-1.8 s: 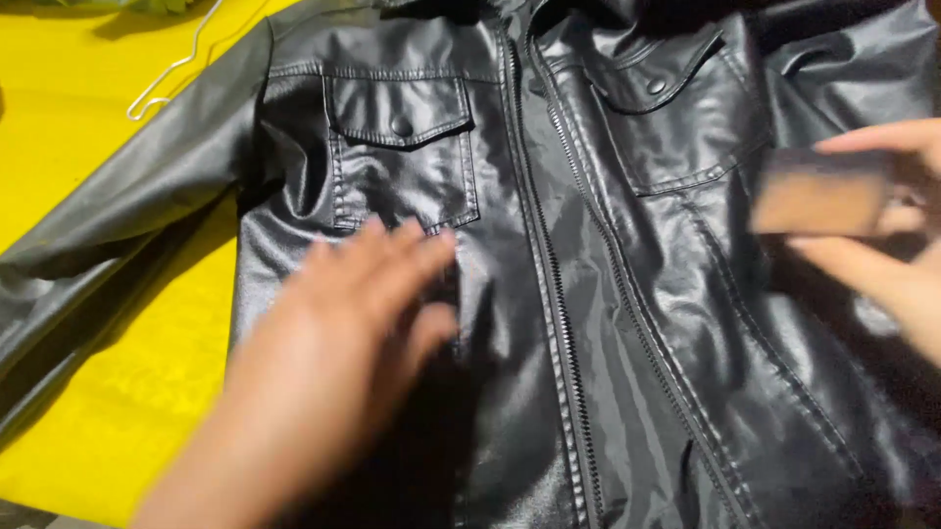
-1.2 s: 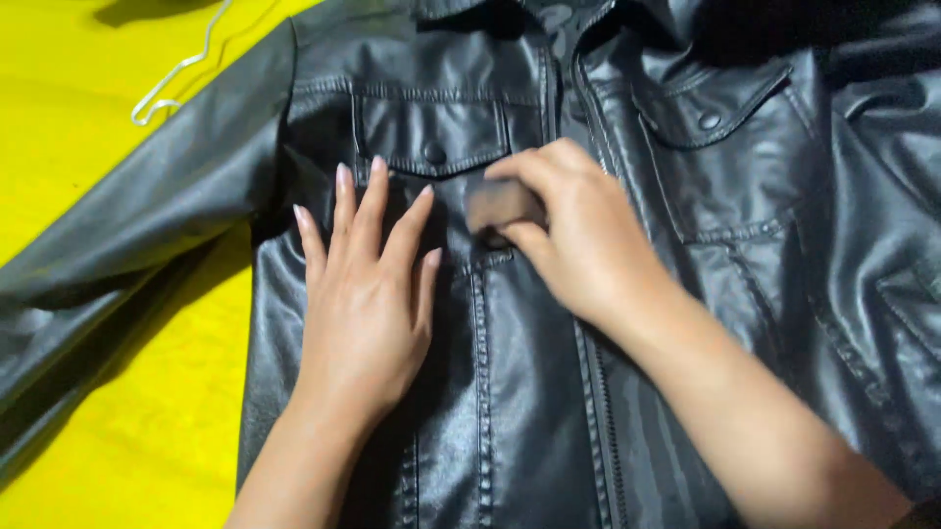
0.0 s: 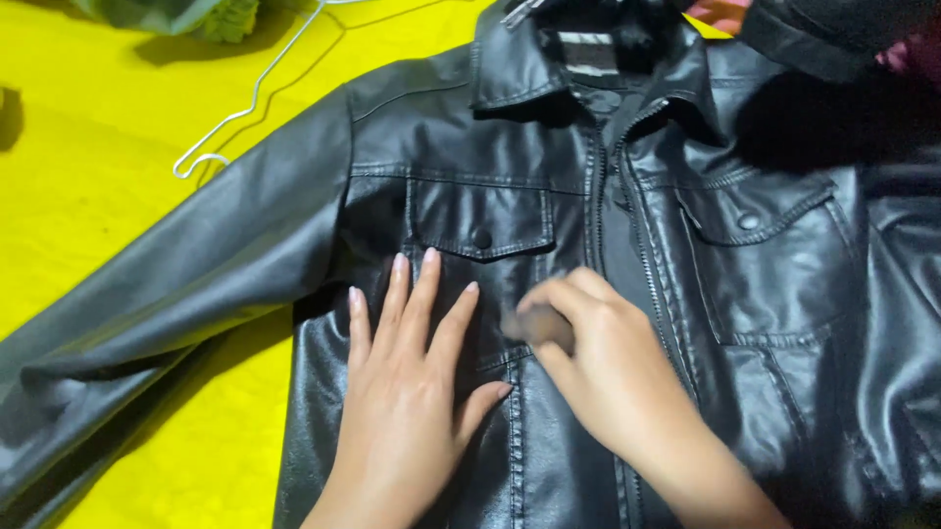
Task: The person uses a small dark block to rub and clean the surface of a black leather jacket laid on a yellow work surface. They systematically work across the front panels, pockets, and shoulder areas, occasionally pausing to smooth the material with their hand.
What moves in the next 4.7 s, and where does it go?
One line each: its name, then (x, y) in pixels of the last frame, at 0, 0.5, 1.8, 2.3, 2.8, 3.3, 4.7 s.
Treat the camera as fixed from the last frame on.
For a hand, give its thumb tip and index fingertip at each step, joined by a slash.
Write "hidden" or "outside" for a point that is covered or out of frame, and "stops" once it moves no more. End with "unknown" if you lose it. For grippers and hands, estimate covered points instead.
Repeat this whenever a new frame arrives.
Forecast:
small dark sponge block: (537, 326) (558, 343) (539, 284) (536, 247) (538, 251) (541, 233) (438, 225)
left hand: (503, 383)/(469, 287) (504, 390)/(477, 291) (494, 355)/(455, 290) (466, 344)/(448, 277) (469, 345)/(452, 278) (438, 212)/(452, 209) (408, 202)/(436, 149)
right hand: (550, 331)/(526, 309) (573, 348)/(539, 335) (542, 299)/(548, 265) (538, 264)/(549, 200) (545, 260)/(552, 252) (542, 247)/(566, 243) (440, 252)/(410, 265)

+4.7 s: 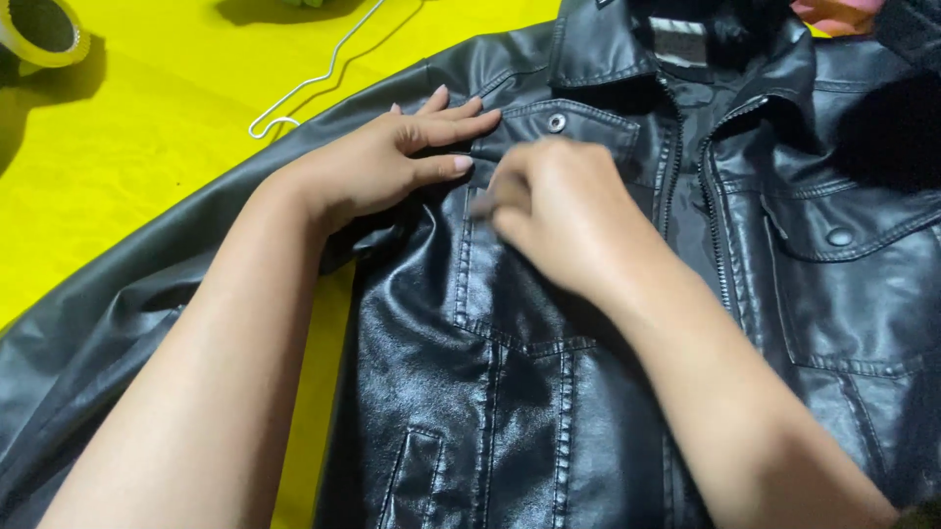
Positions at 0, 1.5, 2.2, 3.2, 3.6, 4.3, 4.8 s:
small dark sponge block: (497, 200) (536, 241) (511, 203) (560, 246) (587, 197) (607, 260) (617, 194)
right hand: (497, 229)/(464, 240) (534, 238)/(520, 241) (521, 222)/(504, 216) (575, 240)/(550, 239) (570, 232)/(561, 220) (603, 272)/(585, 267) (609, 213)/(599, 209)

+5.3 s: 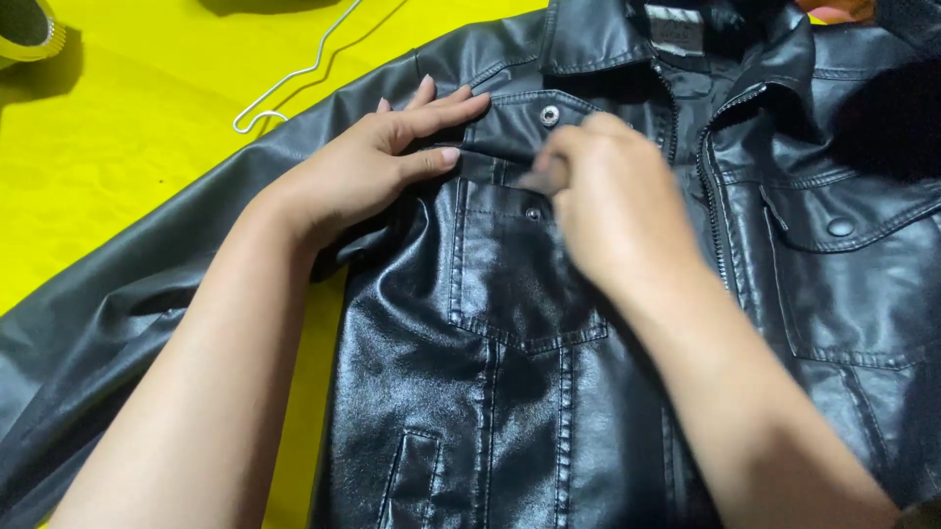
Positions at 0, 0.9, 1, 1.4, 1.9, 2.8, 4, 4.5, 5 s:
small dark sponge block: (541, 176) (481, 176) (444, 172) (629, 192) (608, 184) hidden (568, 170) (645, 194) (654, 216)
left hand: (455, 166)/(490, 102) (459, 164)/(493, 102) (453, 157)/(487, 100) (456, 164)/(494, 105) (462, 163)/(498, 102) (451, 163)/(482, 103) (447, 168)/(484, 108) (450, 169)/(486, 107) (381, 246)/(361, 118)
right hand: (577, 184)/(534, 171) (534, 206)/(500, 189) (478, 183)/(457, 179) (639, 207)/(621, 187) (612, 198)/(600, 168) (544, 190)/(565, 161) (560, 191)/(587, 165) (632, 203)/(646, 194) (637, 229)/(660, 202)

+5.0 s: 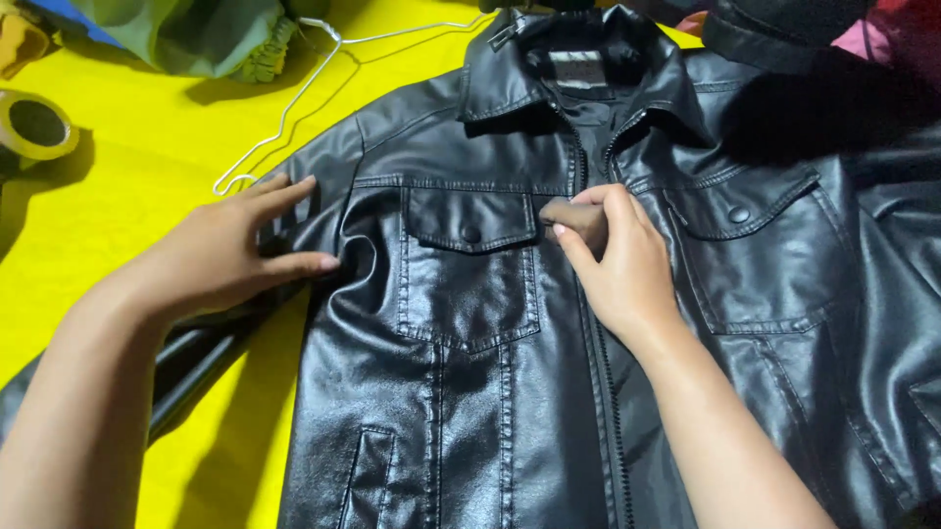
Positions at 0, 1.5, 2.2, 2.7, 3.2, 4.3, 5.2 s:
small dark sponge block: (573, 220) (381, 222) (355, 236) (345, 238) hidden hidden hidden
left hand: (336, 269)/(316, 166) (316, 275)/(289, 268) (322, 277)/(293, 272) (320, 276)/(291, 272) (323, 279)/(291, 279) (321, 277)/(290, 277) (314, 277)/(290, 272)
right hand: (561, 233)/(577, 208) (385, 243)/(374, 217) (373, 259)/(369, 222) (360, 242)/(362, 224) (402, 221)/(387, 224) (412, 235)/(399, 223) (414, 226)/(403, 224)

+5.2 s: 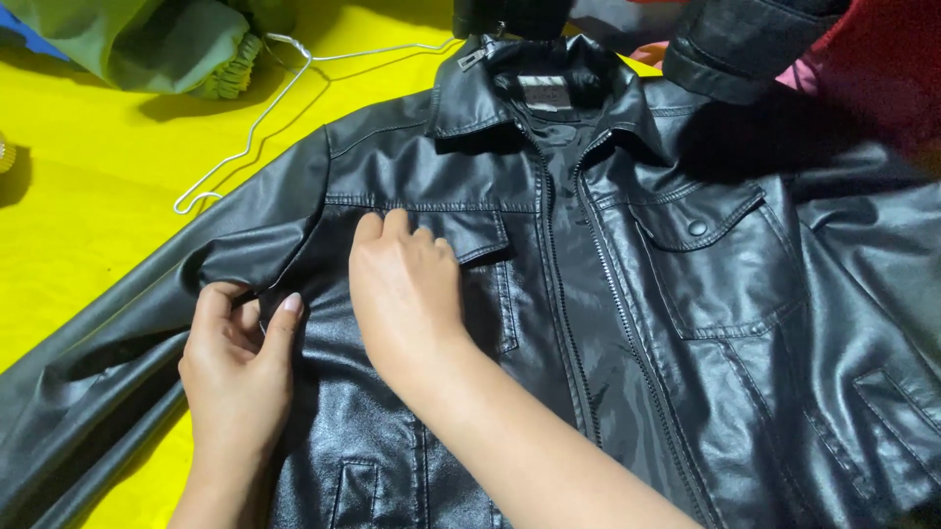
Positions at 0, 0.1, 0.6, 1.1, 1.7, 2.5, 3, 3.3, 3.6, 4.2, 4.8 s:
right hand: (394, 248)/(382, 246) (388, 254)/(383, 250) (396, 261)/(383, 249) (404, 256)/(390, 245) (410, 246)/(394, 242) (418, 258)/(400, 240) (423, 273)/(407, 243) (419, 265)/(404, 248) (416, 252)/(407, 243) (423, 266)/(410, 245) (426, 289)/(419, 248)

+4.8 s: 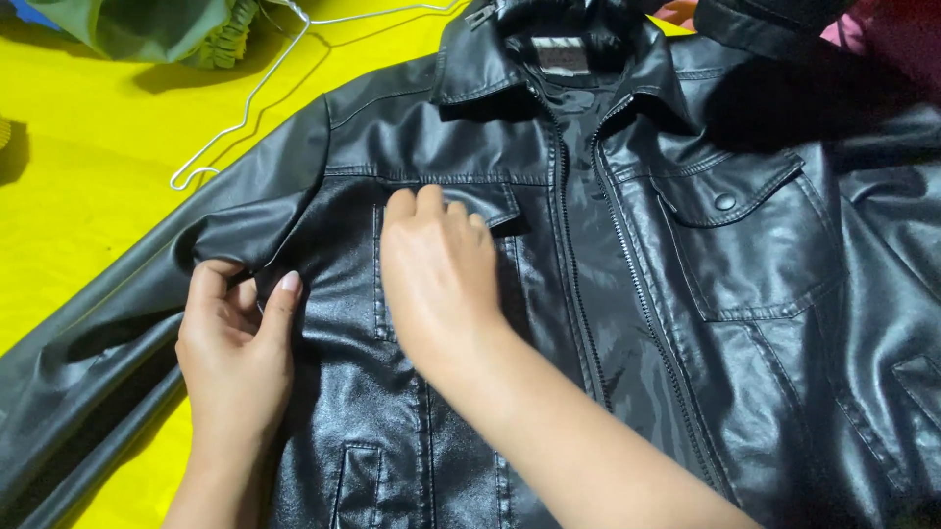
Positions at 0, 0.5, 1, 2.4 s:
right hand: (427, 269)/(417, 225) (425, 240)/(405, 236) (429, 235)/(414, 225) (424, 252)/(408, 243)

